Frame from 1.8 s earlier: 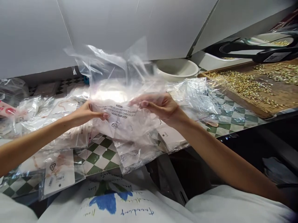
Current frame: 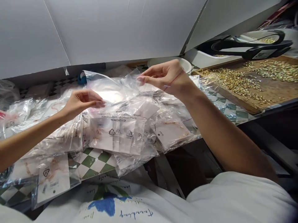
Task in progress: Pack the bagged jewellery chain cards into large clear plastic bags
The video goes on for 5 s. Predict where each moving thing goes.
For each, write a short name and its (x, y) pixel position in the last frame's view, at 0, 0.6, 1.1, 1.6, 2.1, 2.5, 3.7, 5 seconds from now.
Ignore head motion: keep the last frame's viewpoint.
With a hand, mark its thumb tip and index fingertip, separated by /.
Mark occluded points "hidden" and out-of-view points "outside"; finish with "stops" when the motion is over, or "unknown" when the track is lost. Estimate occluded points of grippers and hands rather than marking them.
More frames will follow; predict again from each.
large clear printed bag of jewellery cards: (119, 123) (118, 123) (115, 122) (119, 120) (118, 124) (117, 128) (116, 128) (109, 128)
left hand: (103, 104)/(102, 101) (94, 87)/(94, 90) (97, 112)/(96, 111) (98, 106)/(98, 105) (83, 98)/(91, 114) (90, 120)/(90, 116) (88, 128)/(87, 115) (142, 175)/(129, 135)

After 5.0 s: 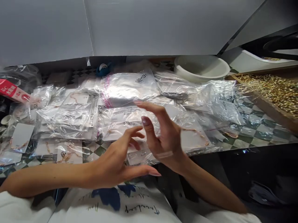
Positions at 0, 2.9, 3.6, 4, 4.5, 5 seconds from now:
bagged gold chain cards: hidden (52, 125) (72, 121) stops
left hand: (160, 175)/(148, 135) (46, 121)/(42, 119) (67, 115)/(64, 114) stops
right hand: (145, 120)/(135, 108) (159, 127)/(153, 121) (121, 79)/(120, 82) (118, 73)/(124, 69) (132, 72)/(131, 69) (134, 70)/(134, 74)

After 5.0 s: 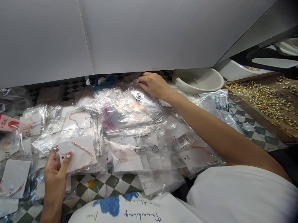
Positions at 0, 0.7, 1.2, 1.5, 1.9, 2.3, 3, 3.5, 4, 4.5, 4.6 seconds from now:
stack of empty clear plastic bags: (131, 108) (131, 108) (131, 108) (131, 108) (131, 108) (134, 110) (141, 105) (141, 100) (141, 111) (133, 117) (132, 118)
empty large clear plastic bag: (135, 104) (129, 106) (124, 107) (125, 108) (79, 116) stops
left hand: (72, 149)/(63, 142) (73, 149)/(65, 142) (74, 150)/(66, 143) (73, 150)/(64, 145) (63, 152)/(40, 131) (106, 129)/(107, 118) (126, 117)/(126, 100) (133, 108)/(131, 104) (121, 108)/(121, 111) (111, 126)/(120, 122) (111, 126)/(119, 122)

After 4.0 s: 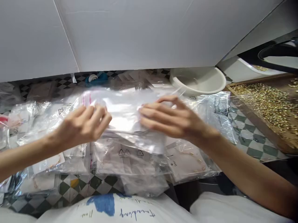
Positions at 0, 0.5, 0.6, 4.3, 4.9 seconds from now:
stack of empty clear plastic bags: (123, 115) (118, 119) (118, 119) (177, 132) outside
left hand: (99, 112)/(104, 114) (97, 127)/(106, 124) (97, 127)/(106, 123) (177, 126)/(166, 125) (176, 122)/(182, 116)
right hand: (143, 118)/(137, 121) (140, 131)/(130, 114) (136, 130)/(125, 117) (197, 126)/(184, 119) outside

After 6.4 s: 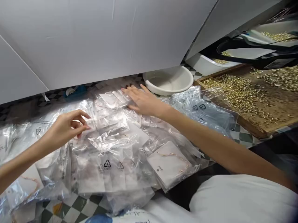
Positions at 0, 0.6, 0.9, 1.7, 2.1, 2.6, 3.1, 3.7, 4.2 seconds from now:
large clear printed bag of jewellery cards: (106, 166) (105, 180) stops
small clear plastic bag: hidden hidden hidden (124, 109) (117, 112) (149, 62) (129, 100) hidden hidden
clear pack of chain cards: hidden hidden hidden (107, 91) (107, 91) (107, 91) (107, 91) (106, 94) (125, 88)
clear pack of overlapping white cards: (113, 100) (101, 104) (99, 103) hidden hidden hidden hidden hidden hidden
left hand: (94, 128)/(90, 122) (99, 134)/(103, 117) (97, 128)/(93, 116) (97, 132)/(94, 134) (91, 134)/(89, 139) (113, 120)/(113, 108) (124, 124)/(124, 108) (99, 138)/(95, 132) (94, 136)/(91, 132)
right hand: (126, 106)/(120, 90) (115, 100)/(115, 101) (125, 103)/(132, 98) (128, 116)/(132, 101) (120, 112)/(124, 100) (149, 65)/(140, 82) (136, 101)/(140, 90) (107, 106)/(104, 98) (137, 90)/(127, 85)

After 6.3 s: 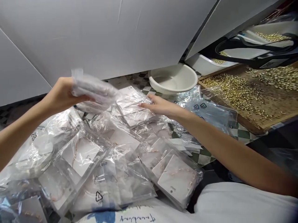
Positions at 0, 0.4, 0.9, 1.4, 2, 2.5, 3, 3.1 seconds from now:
clear pack of chain cards: (95, 92) (78, 52) (104, 83) (117, 102) (115, 111) (119, 97) (124, 96) (127, 95)
clear pack of overlapping white cards: (134, 105) (134, 104) (134, 104) (134, 104) (139, 105) (123, 106) (126, 104) (128, 102)
left hand: (93, 97)/(93, 95) (85, 52)/(74, 61) (109, 71)/(100, 79) (134, 111)/(128, 111) (123, 105)/(105, 98) (116, 85)/(108, 92) unknown
right hand: (135, 103)/(140, 96) (140, 96)/(143, 94) (143, 101)/(146, 105) (141, 113)/(134, 116) (145, 103)/(147, 106) (124, 103)/(124, 103) (127, 97)/(125, 101) (122, 98)/(120, 100)

